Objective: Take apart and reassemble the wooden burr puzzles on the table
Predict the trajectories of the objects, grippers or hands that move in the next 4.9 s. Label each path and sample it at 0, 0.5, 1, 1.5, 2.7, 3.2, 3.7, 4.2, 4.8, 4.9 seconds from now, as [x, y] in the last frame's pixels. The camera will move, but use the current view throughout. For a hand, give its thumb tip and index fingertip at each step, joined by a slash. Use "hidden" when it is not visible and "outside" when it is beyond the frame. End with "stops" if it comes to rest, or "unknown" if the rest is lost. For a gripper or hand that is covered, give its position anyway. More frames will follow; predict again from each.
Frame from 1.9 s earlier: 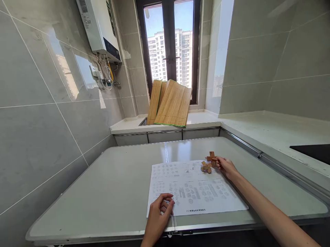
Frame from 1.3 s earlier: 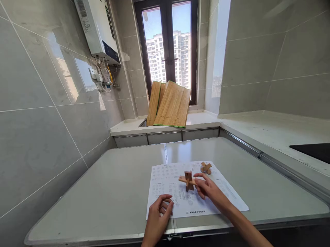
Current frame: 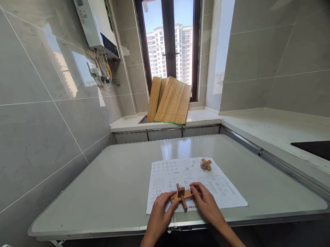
reddish-brown wooden burr puzzle: [181, 196] [180, 195] [176, 192] [177, 193] [183, 194] [186, 192] [187, 191] [187, 187] [190, 186] [190, 185]
left hand: [178, 201]/[178, 192] [176, 200]/[177, 192] [171, 195]/[172, 189] [172, 197]/[174, 191] [176, 199]/[180, 201] [171, 195]/[172, 194] [174, 197]/[173, 194] [175, 188]/[173, 184] [187, 185]/[183, 177] [195, 191]/[188, 177]
right hand: [192, 187]/[190, 189] [185, 213]/[177, 181] [190, 206]/[187, 180] [182, 196]/[178, 182] [181, 175]/[176, 177] [197, 178]/[197, 181] [197, 180]/[197, 178] [197, 182]/[195, 178] [197, 180]/[195, 178] [198, 179]/[195, 178]

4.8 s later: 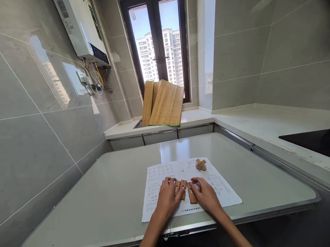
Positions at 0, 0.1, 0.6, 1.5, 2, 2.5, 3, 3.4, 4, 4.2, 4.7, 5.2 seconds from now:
reddish-brown wooden burr puzzle: [184, 190] [184, 189] [184, 184] [155, 170] [150, 176] stops
left hand: [182, 190]/[178, 182] [190, 195]/[183, 181] [189, 191]/[188, 177] [159, 173]/[157, 166] [180, 205]/[180, 190] [176, 205]/[177, 197] stops
right hand: [192, 183]/[191, 181] [193, 182]/[191, 181] [194, 181]/[193, 180] [194, 183]/[193, 183] [194, 184]/[192, 184] [194, 185]/[192, 185] [194, 185]/[192, 186] [194, 185]/[192, 186] [194, 185]/[192, 187] [194, 185]/[192, 187] [194, 183]/[193, 182] [197, 169]/[198, 162]

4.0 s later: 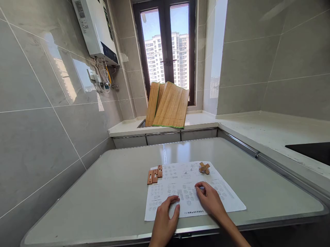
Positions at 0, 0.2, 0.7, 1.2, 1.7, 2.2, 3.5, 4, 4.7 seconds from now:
light tan wooden burr puzzle: [204, 168] [204, 168] [204, 168] [204, 168] [192, 177] [183, 197] [180, 205] [178, 204] [179, 202]
left hand: [180, 205]/[181, 199] [180, 204]/[181, 199] [180, 205]/[181, 199] [179, 205]/[180, 199] [179, 204]/[179, 199] [181, 205]/[176, 192] [186, 218]/[180, 196] [185, 214]/[179, 195] [184, 212]/[178, 193]
right hand: [198, 188]/[196, 189] [198, 188]/[196, 189] [198, 185]/[197, 184] [201, 171]/[202, 165] [195, 175]/[194, 179] [190, 192]/[189, 199] [185, 206]/[184, 205] [183, 204]/[182, 199] [184, 203]/[181, 198]

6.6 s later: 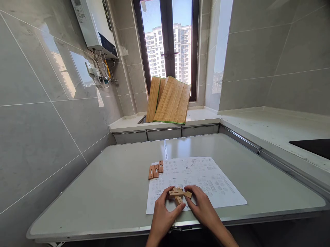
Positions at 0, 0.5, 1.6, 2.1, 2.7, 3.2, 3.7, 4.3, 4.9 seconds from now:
light tan wooden burr puzzle: [179, 196] [179, 195] [180, 193] [179, 194] [180, 201] [157, 187] [152, 186] stops
left hand: [182, 204]/[176, 187] [184, 207]/[178, 188] [182, 204]/[176, 189] [182, 202]/[175, 185] [184, 209]/[180, 187] [162, 189]/[154, 177] [158, 187]/[146, 177] [143, 185]/[141, 183] [145, 186]/[142, 184]
right hand: [189, 197]/[184, 190] [185, 198]/[181, 192] [190, 189]/[189, 187] [187, 193]/[184, 193] [186, 195]/[182, 196] [188, 191]/[187, 188] stops

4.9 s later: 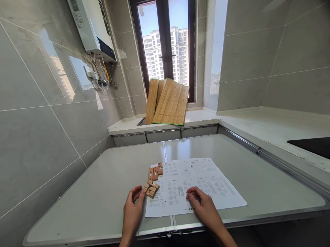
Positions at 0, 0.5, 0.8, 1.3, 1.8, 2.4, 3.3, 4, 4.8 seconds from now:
reddish-brown wooden burr puzzle: [155, 172] [155, 172] [155, 172] [155, 172] [155, 172] [155, 172] [168, 171] [186, 183] [184, 183]
left hand: [144, 189]/[142, 187] [144, 190]/[143, 188] [144, 190]/[142, 188] [145, 190]/[143, 188] [145, 190]/[143, 188] [151, 185]/[149, 180] [176, 178]/[174, 175] [183, 188]/[182, 180] [177, 180]/[176, 181]
right hand: [189, 193]/[187, 195] [189, 193]/[187, 196] [189, 194]/[187, 195] [189, 194]/[187, 196] [189, 194]/[187, 195] [189, 193]/[187, 195] [189, 192]/[187, 195] [190, 194]/[188, 186] [188, 193]/[188, 190]

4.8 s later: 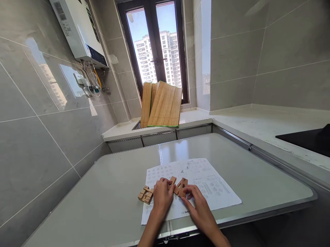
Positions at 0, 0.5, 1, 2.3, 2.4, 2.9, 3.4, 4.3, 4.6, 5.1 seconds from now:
left hand: [173, 184]/[173, 185] [171, 179]/[172, 182] [172, 181]/[176, 179] [172, 186]/[177, 180] [173, 186]/[178, 181] [175, 189]/[179, 183] [177, 190]/[182, 185] [181, 189]/[184, 181] [180, 189]/[186, 183] [182, 192]/[179, 177]
right hand: [184, 197]/[183, 194] [182, 199]/[181, 197] [182, 202]/[180, 199] [182, 201]/[180, 197] [182, 200]/[181, 199] [182, 199]/[184, 195] [183, 196]/[185, 195] [184, 192]/[184, 198] [186, 192]/[186, 202] [186, 192]/[185, 199]

